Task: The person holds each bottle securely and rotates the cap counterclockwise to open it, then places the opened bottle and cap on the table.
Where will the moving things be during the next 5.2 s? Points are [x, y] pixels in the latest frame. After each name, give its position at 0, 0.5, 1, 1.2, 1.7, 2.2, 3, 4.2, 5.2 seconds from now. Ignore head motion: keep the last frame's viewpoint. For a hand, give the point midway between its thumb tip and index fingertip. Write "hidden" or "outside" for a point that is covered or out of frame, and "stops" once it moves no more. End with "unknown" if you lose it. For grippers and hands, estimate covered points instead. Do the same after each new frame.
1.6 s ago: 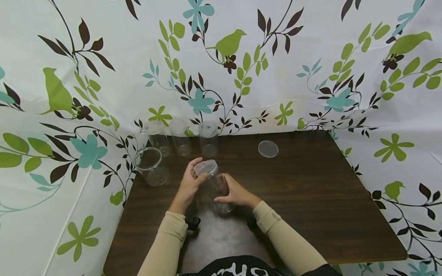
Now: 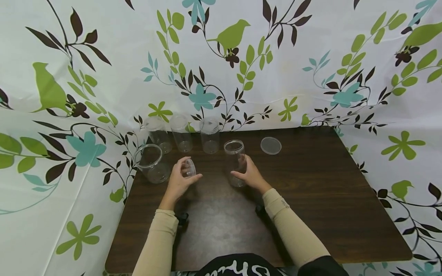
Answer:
clear plastic jar: [235, 163] [249, 145] [252, 133] stops
wide clear plastic jar: [210, 136] [210, 136] [210, 136] [210, 136] [210, 136] [210, 136] [210, 136] [225, 157] [226, 184]
wide clear round lid: [209, 124] [209, 124] [209, 124] [209, 124] [209, 124] [209, 124] [209, 124] [227, 137] [219, 163]
left hand: [192, 167] [188, 173] [187, 175] [185, 176] [185, 173] [186, 172] [186, 172] [193, 166] [220, 164]
right hand: [235, 164] [247, 147] [251, 136] [250, 136] [250, 137] [252, 136] [212, 136] [224, 154] [222, 181]

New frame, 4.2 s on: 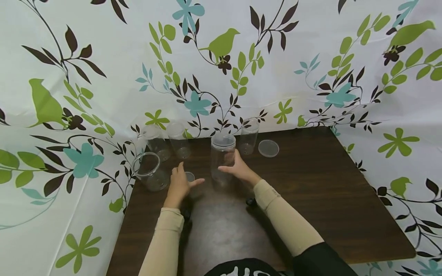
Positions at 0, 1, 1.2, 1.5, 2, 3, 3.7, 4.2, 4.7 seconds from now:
wide clear plastic jar: [222, 161] [224, 188] [224, 185] [223, 184] [227, 182] [228, 186] stops
wide clear round lid: [223, 141] [216, 168] [217, 166] [216, 165] [221, 162] [222, 165] [222, 164] [223, 165] [226, 161]
left hand: [191, 172] [216, 168] [219, 166] [214, 164] [217, 162] stops
right hand: [221, 158] [220, 185] [221, 182] [220, 182] [224, 178] [225, 183] [226, 181] stops

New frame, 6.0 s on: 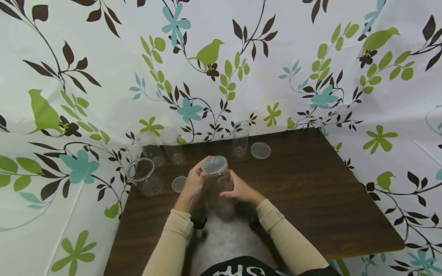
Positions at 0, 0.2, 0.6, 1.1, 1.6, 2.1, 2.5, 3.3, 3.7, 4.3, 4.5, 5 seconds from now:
left hand: [208, 162] [207, 165] [206, 163] [205, 164] [204, 163] [211, 165] [207, 165] [208, 167] [204, 167] [209, 171] [206, 170] [206, 171]

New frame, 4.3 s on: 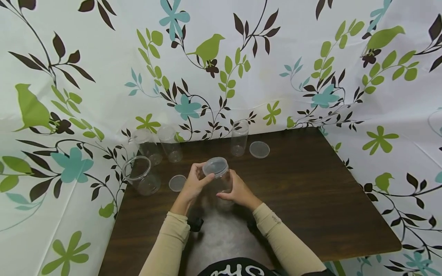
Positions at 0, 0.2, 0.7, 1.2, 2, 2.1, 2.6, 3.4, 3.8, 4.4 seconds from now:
wide clear round lid: [215, 167] [214, 167] [213, 168] [212, 172] [213, 166] [212, 167] [208, 168] [207, 171] [206, 166] [188, 164]
left hand: [208, 170] [205, 169] [204, 171] [203, 170] [203, 168] [201, 169] [203, 170] [203, 171] [201, 168] [185, 167]

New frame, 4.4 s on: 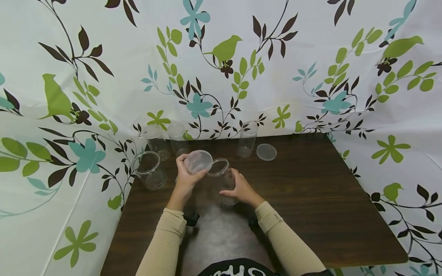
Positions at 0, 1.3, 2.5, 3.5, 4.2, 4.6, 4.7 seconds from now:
wide clear plastic jar: [223, 182] [226, 156] [223, 144] stops
wide clear round lid: [198, 162] [196, 177] [206, 184] [208, 187] stops
left hand: [195, 164] [197, 176] [208, 183] [208, 191] stops
right hand: [222, 183] [226, 156] [224, 144] [222, 142] [179, 135] stops

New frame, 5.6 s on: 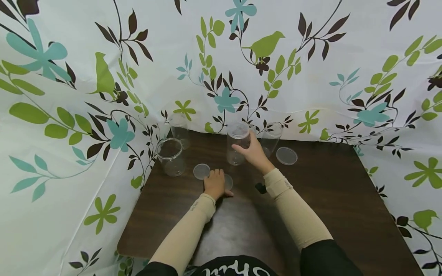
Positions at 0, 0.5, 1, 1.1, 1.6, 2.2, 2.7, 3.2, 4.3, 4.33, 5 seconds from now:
clear plastic jar: [237, 146] [246, 175] [245, 187] [244, 187] [243, 185] [242, 183] [245, 187] [244, 184] [246, 180] [246, 180] [243, 183]
small clear round lid: [238, 130] [242, 153] [239, 167] [239, 167] [236, 164] [237, 163] stops
left hand: [225, 185] [231, 158] [244, 167] [245, 166] [240, 164] [239, 162] [238, 165] stops
right hand: [236, 137] [241, 165] [236, 179] [237, 178] [239, 177] stops

